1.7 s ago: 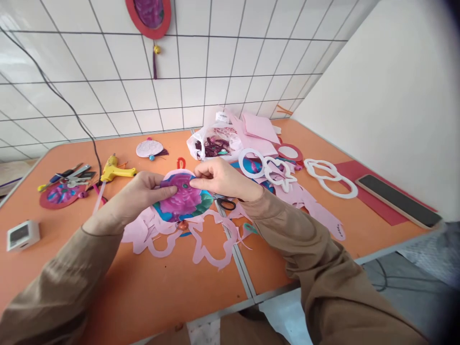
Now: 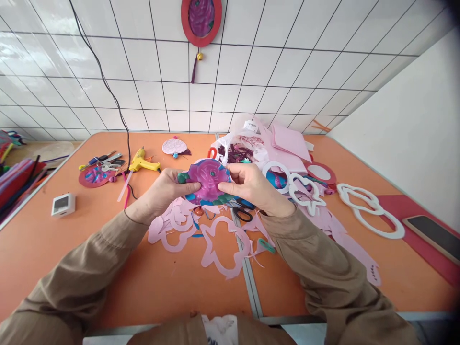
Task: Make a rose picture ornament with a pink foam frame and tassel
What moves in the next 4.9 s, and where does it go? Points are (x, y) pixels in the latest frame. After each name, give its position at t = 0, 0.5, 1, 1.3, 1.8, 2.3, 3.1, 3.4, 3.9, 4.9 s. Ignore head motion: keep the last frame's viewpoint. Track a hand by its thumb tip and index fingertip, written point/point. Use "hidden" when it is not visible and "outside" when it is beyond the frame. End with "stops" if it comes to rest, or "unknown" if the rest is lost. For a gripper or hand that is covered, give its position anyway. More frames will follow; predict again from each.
rose picture ornament with pink backing and tassel: (208, 181) (199, 165) (194, 161) (197, 164) (202, 168) (204, 171) (204, 172) (203, 172) (203, 171) (204, 178)
black-handled scissors: (241, 211) (234, 202) (237, 193) (240, 176) (240, 176) (237, 181) (235, 181) (235, 181) (235, 181) (241, 176)
left hand: (209, 191)/(200, 189) (198, 171)/(192, 170) (194, 166)/(187, 169) (196, 169)/(188, 173) (199, 173)/(190, 181) (203, 177)/(192, 181) (203, 176)/(190, 182) (201, 176)/(192, 181) (201, 176)/(190, 182) (202, 183)/(192, 189)
right hand: (215, 185)/(225, 185) (244, 208)/(237, 206) (242, 199)/(233, 193) (240, 184)/(235, 171) (241, 188)/(230, 177) (234, 190)/(224, 180) (233, 191)/(221, 182) (232, 191)/(221, 183) (228, 192)/(222, 184) (237, 187)/(231, 180)

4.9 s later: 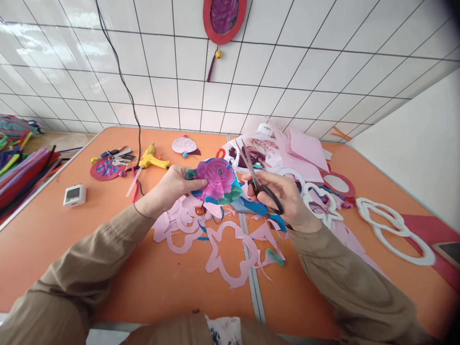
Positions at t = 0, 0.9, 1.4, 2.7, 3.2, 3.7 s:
rose picture ornament with pink backing and tassel: (216, 180) (213, 204) (212, 212) (212, 213) (219, 213) (217, 221)
black-handled scissors: (256, 182) (251, 193) hidden (245, 202) (251, 201) (252, 207)
left hand: (213, 185)/(202, 191) (205, 201)/(193, 202) (201, 206)/(192, 209) (205, 209)/(196, 210) (211, 211)/(201, 209) (211, 219)/(199, 216)

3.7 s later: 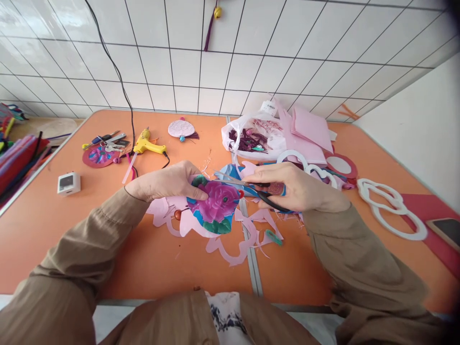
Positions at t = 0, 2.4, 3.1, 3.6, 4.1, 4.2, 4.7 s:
rose picture ornament with pink backing and tassel: (216, 204) (235, 195) (240, 189) (236, 186) (235, 178) (236, 173) (236, 178)
black-handled scissors: (253, 189) hidden hidden (245, 214) stops
left hand: (210, 203)/(197, 200) (229, 201)/(213, 194) (235, 197)/(223, 188) (233, 192)/(221, 185) (232, 175)/(218, 182) (232, 171)/(218, 178) (236, 171)/(219, 171)
right hand: (256, 193)/(242, 193) (242, 173)/(242, 177) (245, 169)/(256, 179) (239, 168)/(249, 173) (242, 165)/(242, 149) (246, 162)/(245, 139) (236, 175)/(240, 165)

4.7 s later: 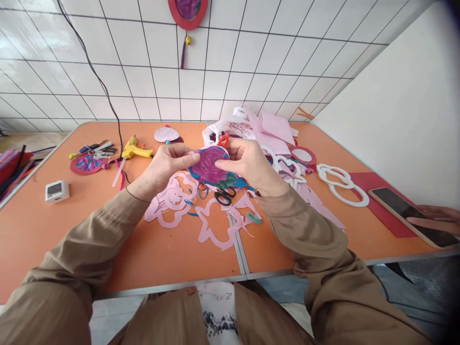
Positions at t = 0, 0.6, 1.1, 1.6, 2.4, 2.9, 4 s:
rose picture ornament with pink backing and tassel: (213, 166) (206, 169) (200, 163) stops
left hand: (209, 158)/(199, 162) (211, 162)/(197, 173) (205, 154)/(199, 161) (202, 148)/(196, 156) (203, 150)/(197, 155) (198, 142)/(194, 161) (177, 123)/(191, 157)
right hand: (213, 164)/(215, 156) (210, 163)/(216, 163) (213, 165)/(216, 163) (213, 161)/(225, 162) (212, 159)/(221, 162) (210, 163)/(226, 164) (206, 165)/(215, 163)

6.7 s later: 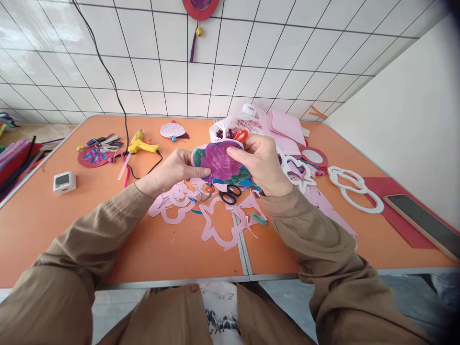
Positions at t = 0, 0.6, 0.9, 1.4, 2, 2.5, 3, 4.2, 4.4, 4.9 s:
rose picture ornament with pink backing and tassel: (221, 161) (212, 175) (209, 172) (206, 167) (199, 205) (204, 214) (205, 215) stops
left hand: (217, 176)/(207, 174) (220, 173)/(202, 178) (215, 168)/(208, 172) (213, 161)/(205, 167) (204, 200)/(196, 203) (211, 209)/(203, 211) (209, 211)/(204, 210) (211, 213)/(206, 213) (208, 205)/(198, 214) (211, 210)/(194, 215)
right hand: (222, 149)/(234, 156) (211, 163)/(221, 167) (212, 155)/(224, 168) (213, 164)/(231, 168) (230, 179)/(226, 183) (245, 166)/(235, 165) (244, 169)/(233, 164) (207, 207)/(220, 213) (209, 206)/(218, 212) (211, 201)/(221, 209)

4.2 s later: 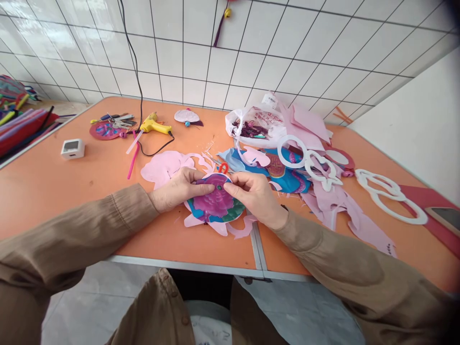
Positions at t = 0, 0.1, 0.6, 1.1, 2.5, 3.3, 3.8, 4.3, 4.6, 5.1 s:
rose picture ornament with pink backing and tassel: (216, 198) (215, 199) (216, 198) (219, 205) (207, 195) (196, 190) (202, 178) (207, 168) stops
yellow hot glue gun: (153, 125) (153, 125) (153, 125) (153, 125) (248, 82) (150, 123) stops
left hand: (224, 191)/(216, 194) (222, 178)/(207, 193) (224, 187)/(203, 194) (224, 196)/(215, 201) (213, 186)/(193, 192) (194, 171)/(197, 180) unknown
right hand: (220, 185)/(232, 195) (222, 185)/(231, 194) (224, 179)/(234, 191) (193, 129)/(193, 128) (232, 97)/(238, 105) (158, 131)/(154, 127) (192, 127)/(199, 143) (209, 163)/(215, 163) (208, 162)/(215, 166) (211, 157)/(221, 165)

